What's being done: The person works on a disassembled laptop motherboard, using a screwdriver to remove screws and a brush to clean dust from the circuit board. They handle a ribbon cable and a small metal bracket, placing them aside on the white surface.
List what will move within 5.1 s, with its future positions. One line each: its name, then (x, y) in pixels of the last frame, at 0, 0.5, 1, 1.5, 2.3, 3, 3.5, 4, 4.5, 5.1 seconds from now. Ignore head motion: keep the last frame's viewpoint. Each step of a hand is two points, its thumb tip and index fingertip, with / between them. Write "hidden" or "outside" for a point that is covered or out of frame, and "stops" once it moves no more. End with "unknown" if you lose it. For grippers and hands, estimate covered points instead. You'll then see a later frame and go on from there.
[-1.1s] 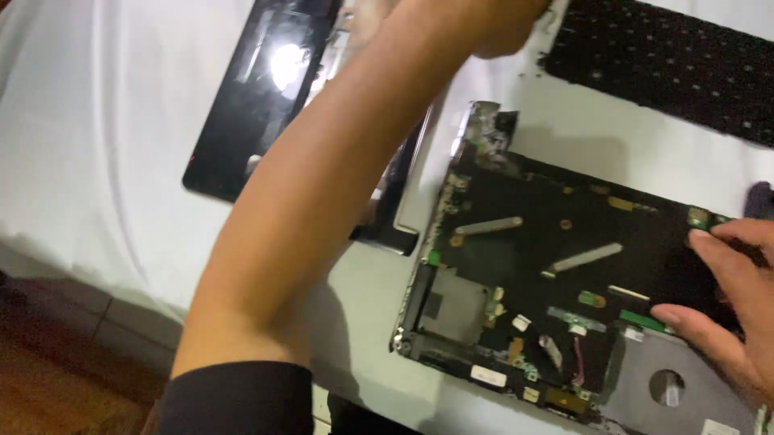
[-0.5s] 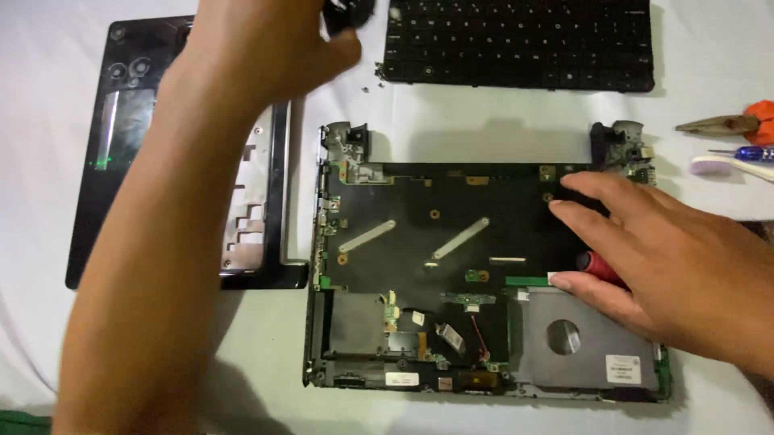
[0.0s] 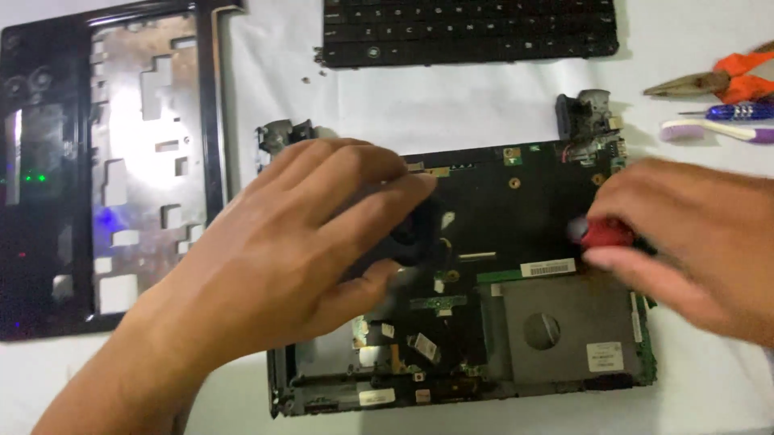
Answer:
red-handled screwdriver: (602, 232) (676, 143) outside (707, 49) (705, 61) (684, 75) (711, 31) (688, 42) (681, 5) (690, 10)
black laptop cooling fan: (402, 232) (405, 248) (399, 255) hidden hidden hidden hidden hidden hidden hidden
left hand: (399, 263)/(428, 180) (406, 297)/(438, 214) (411, 308)/(427, 227) (477, 284)/(490, 215) (530, 252)/(586, 187) (529, 265)/(583, 189) (526, 271)/(579, 195) (528, 269)/(580, 197) (527, 272)/(582, 196) (522, 273)/(580, 197)

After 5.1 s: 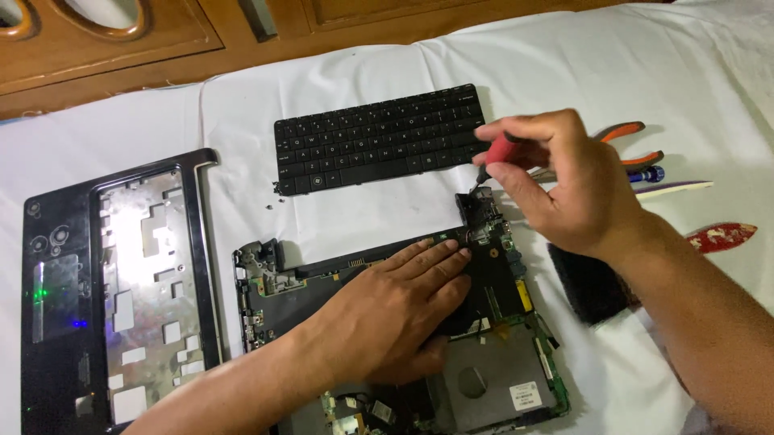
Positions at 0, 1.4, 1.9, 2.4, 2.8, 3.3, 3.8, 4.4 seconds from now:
red-handled screwdriver: (493, 162) (234, 225) (225, 223) (201, 253) (208, 257) (218, 230) (658, 152) (627, 204)
black laptop cooling fan: hidden (284, 345) (281, 350) (281, 352) (281, 352) (290, 343) (297, 338) (359, 322)
left hand: (437, 344)/(467, 280) (297, 383)/(289, 308) (293, 380)/(283, 314) (292, 382)/(282, 314) (293, 380)/(284, 310) (298, 377)/(292, 308) (309, 376)/(304, 306) (369, 358)/(366, 287)
right hand: (494, 169)/(513, 128) (231, 229)/(216, 192) (226, 230)/(205, 202) (206, 264)/(183, 259) (213, 273)/(207, 268) (224, 239)/(200, 229) (639, 142)/(628, 91) (635, 212)/(655, 191)

